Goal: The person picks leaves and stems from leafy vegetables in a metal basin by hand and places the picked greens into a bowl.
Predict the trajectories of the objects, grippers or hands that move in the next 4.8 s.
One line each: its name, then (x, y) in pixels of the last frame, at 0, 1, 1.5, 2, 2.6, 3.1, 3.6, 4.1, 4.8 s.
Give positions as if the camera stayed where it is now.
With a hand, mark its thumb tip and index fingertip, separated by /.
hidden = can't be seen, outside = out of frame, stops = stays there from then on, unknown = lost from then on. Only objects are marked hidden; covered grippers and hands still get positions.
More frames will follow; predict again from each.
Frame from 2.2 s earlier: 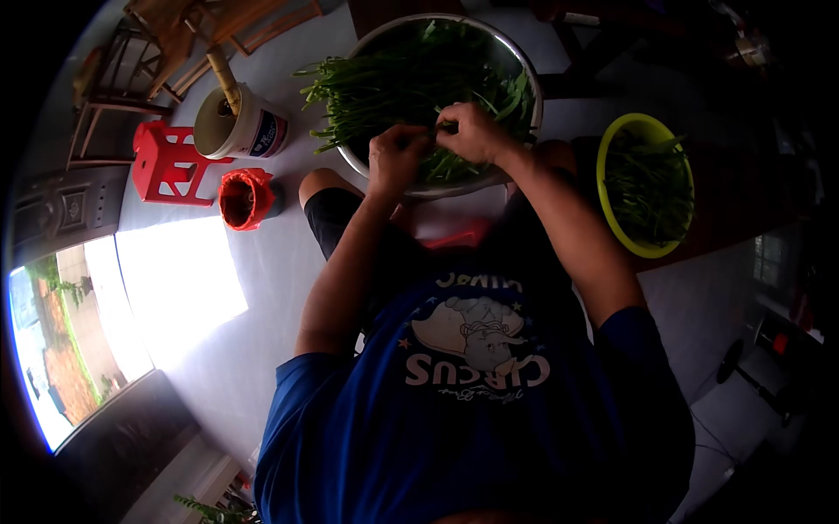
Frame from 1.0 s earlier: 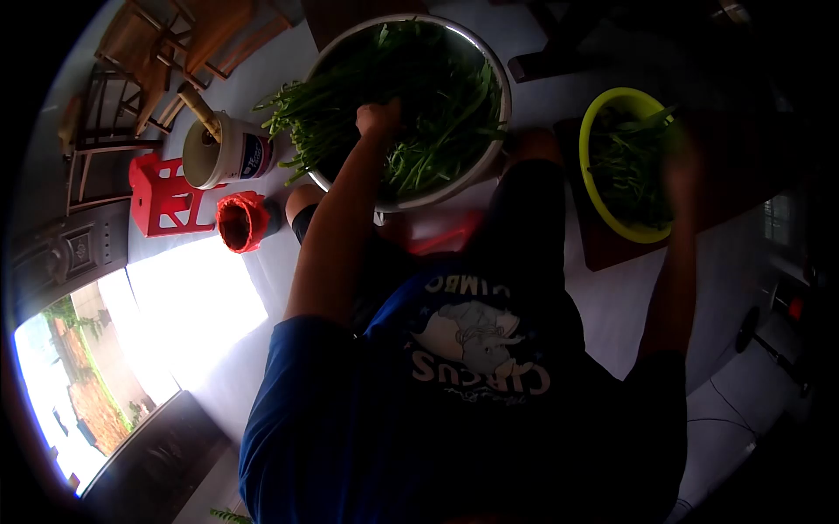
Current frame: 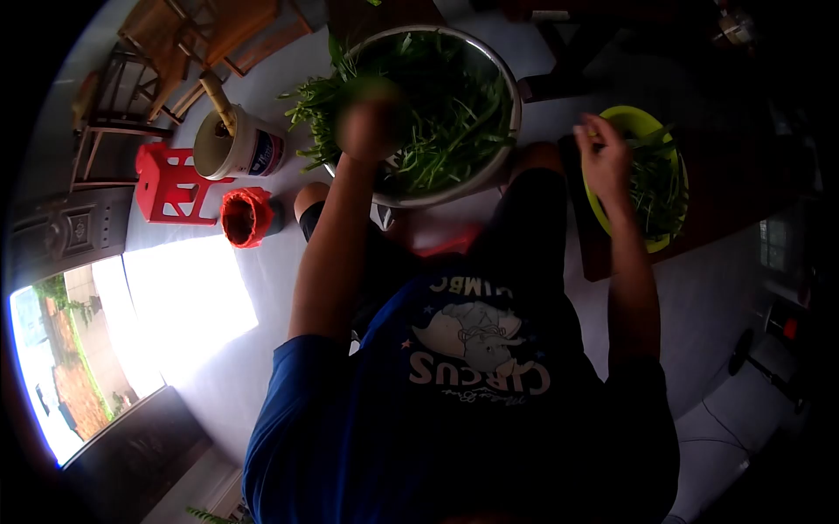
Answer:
leafy green stalk: (343, 68) (408, 88) (407, 87) (405, 86) (440, 75) (427, 122) (438, 122) (421, 146) (566, 111)
left hand: (390, 102)/(393, 99) (417, 148)/(421, 142) (413, 148)/(416, 143) (412, 151)/(417, 144) (400, 159)/(398, 151) (387, 158)/(386, 148) (404, 157)/(402, 151) (407, 159)/(405, 153) (428, 169)/(423, 169)
right hand: (578, 128)/(584, 118) (444, 140)/(444, 128) (429, 147)/(433, 142) (418, 150)/(425, 150) (460, 89)/(462, 87) (450, 117)/(448, 114) (463, 96)/(465, 105) (425, 151)/(428, 147) (601, 71)/(586, 82)

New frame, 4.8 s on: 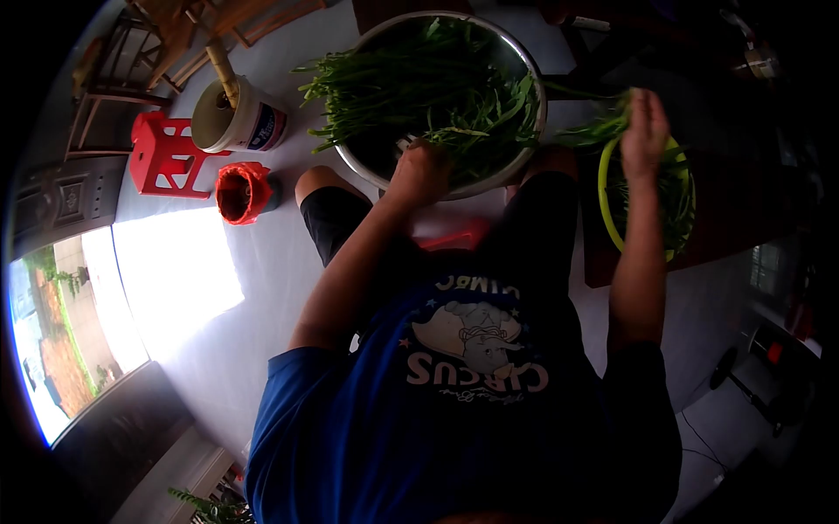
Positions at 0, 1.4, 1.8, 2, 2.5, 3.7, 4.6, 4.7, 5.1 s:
leafy green stalk: (603, 126) (662, 162) (661, 169) (669, 171) (669, 171) hidden hidden hidden hidden
bunch of water spinach stalks: hidden hidden hidden hidden hidden (400, 61) (376, 96) (373, 93) (381, 94)
left hand: (449, 162)/(442, 161) (372, 111)/(370, 109) (360, 109)/(355, 101) (365, 108)/(358, 103) (381, 106)/(376, 93) (348, 118)/(351, 137) (345, 144)/(348, 153) (344, 141)/(346, 152) (362, 137)/(360, 151)
right hand: (641, 92)/(624, 98) (677, 168)/(695, 167) (657, 179)/(677, 175) (664, 172)/(689, 168) (481, 165)/(490, 134) (431, 160)/(435, 138) (458, 118)/(458, 112) (457, 122)/(459, 117) (476, 107)/(480, 115)

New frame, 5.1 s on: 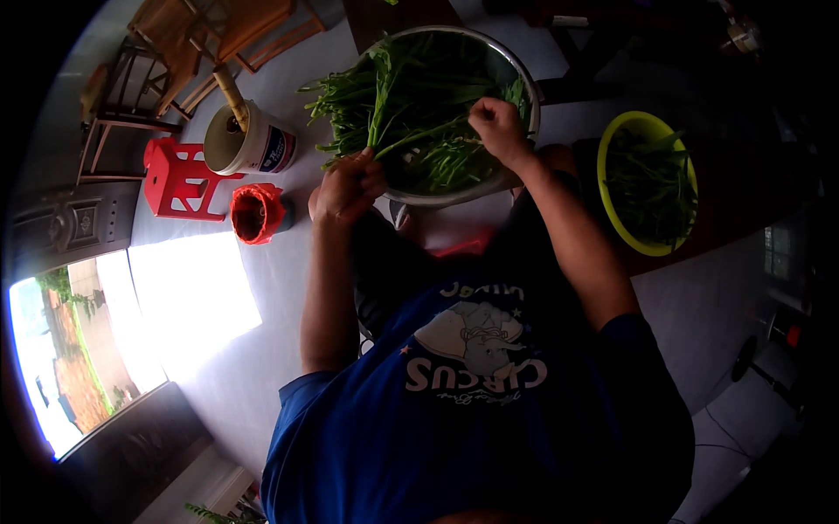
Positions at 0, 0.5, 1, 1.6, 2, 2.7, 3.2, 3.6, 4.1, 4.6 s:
bunch of water spinach stalks: (381, 107) (388, 101) (404, 88) (415, 86) (457, 90) (473, 96) (455, 98) (457, 92) (428, 80) (426, 83)
handful of picked stems and leaves: hidden hidden (437, 148) (519, 115) (657, 151) (659, 153) hidden hidden hidden hidden
left hand: (367, 148)/(365, 161) (378, 150)/(372, 163) (395, 154)/(401, 162) (404, 158)/(406, 162) (429, 157)/(426, 162) (431, 160)/(426, 158) (426, 163)/(430, 161) (426, 162)/(430, 160) (411, 154)/(416, 150) (406, 153)/(414, 149)
right hand: (470, 113)/(475, 120) (433, 143)/(430, 134) (431, 145)/(433, 143) (553, 70)/(537, 72) (683, 147)/(685, 139) (511, 118)/(515, 121) (483, 109)/(479, 113) (486, 114)/(497, 108) (480, 118)/(479, 113) (472, 122)/(474, 122)

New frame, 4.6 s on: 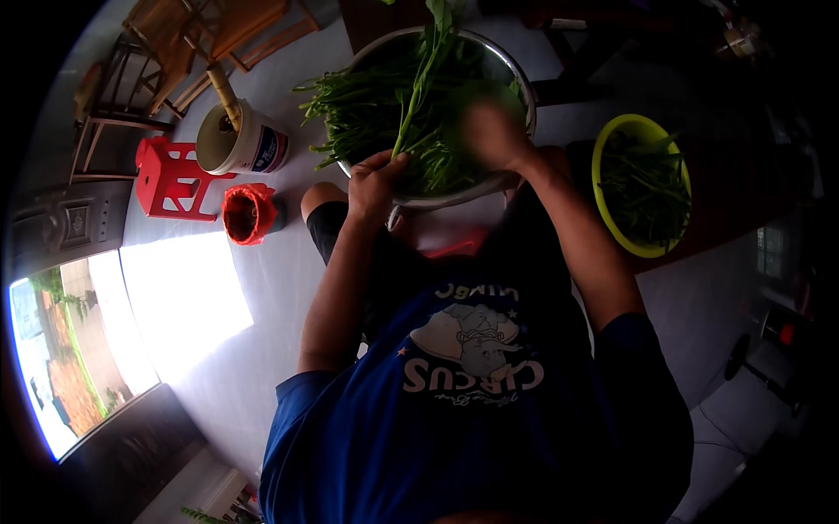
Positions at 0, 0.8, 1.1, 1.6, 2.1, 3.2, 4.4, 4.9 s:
bunch of water spinach stalks: (422, 84) (434, 82) (441, 77) (465, 77) (447, 118) (426, 144) (673, 154) (657, 168)
left hand: (401, 154)/(409, 150) (412, 151)/(417, 150) (417, 152)/(422, 151) (409, 159)/(402, 154) (397, 160)/(392, 152) (405, 166)/(407, 165) (448, 162)/(442, 149) (440, 152)/(438, 132)
right hand: (467, 123)/(469, 123) (431, 147)/(438, 144) (430, 145)/(432, 145) (485, 77)/(486, 78) (472, 112)/(467, 107) (427, 149)/(426, 144) (710, 112)/(701, 100) (641, 185)/(656, 156)

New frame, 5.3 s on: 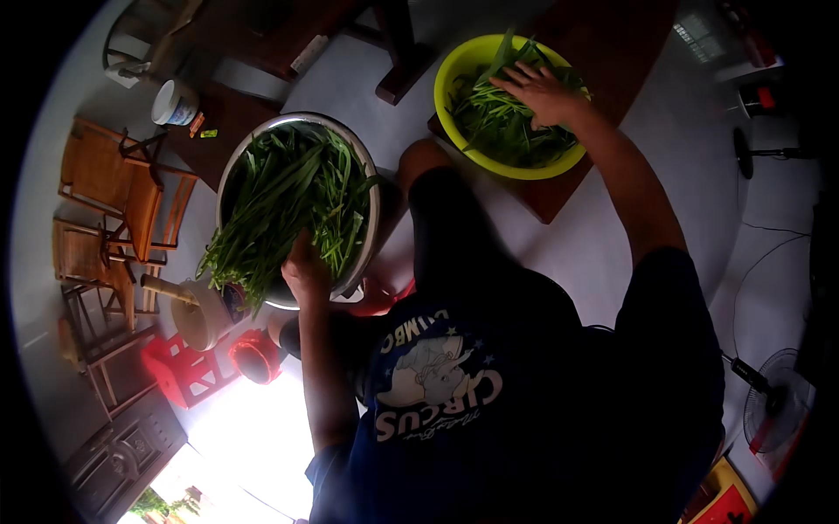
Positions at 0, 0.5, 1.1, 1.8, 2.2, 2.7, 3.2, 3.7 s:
left hand: (310, 246)/(306, 230) (311, 235)/(305, 225) (322, 246)/(308, 232) (218, 250)/(211, 253) (209, 240)/(205, 238) (209, 246)/(205, 239) (202, 253)/(201, 252) (235, 290)/(238, 289)
right hand: (539, 127)/(494, 77) (533, 132)/(486, 84) (394, 173)/(375, 144) (338, 259)/(330, 237) stops

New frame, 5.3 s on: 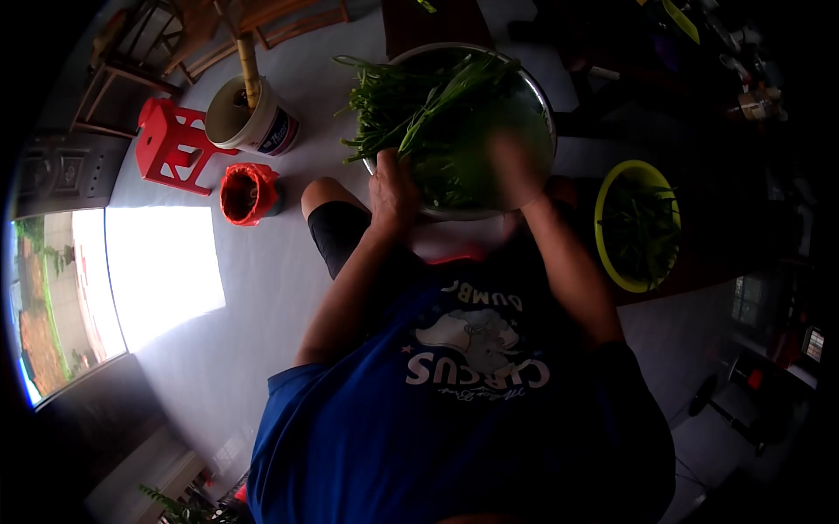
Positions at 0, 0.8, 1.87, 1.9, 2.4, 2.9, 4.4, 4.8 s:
bunch of long leafy stalks: (439, 102) (458, 105) (461, 102) (464, 103) (492, 112) (489, 113) (485, 113) (467, 85)
handful of picked green shoots: hidden hidden (582, 143) (590, 148) (658, 213) stops
left hand: (405, 159)/(398, 151) (417, 162)/(411, 153) (430, 153)/(426, 155) (430, 154)/(426, 155) (446, 157)/(444, 158) (441, 166)/(442, 156) (442, 163)/(436, 176) (428, 152)/(434, 164)
right hand: (488, 146)/(485, 148) (448, 176)/(444, 167) (598, 128)/(587, 124) (611, 131)/(601, 127) (682, 191)/(690, 183) (593, 181)/(599, 178) (505, 134)/(506, 128) (501, 148)/(502, 143)

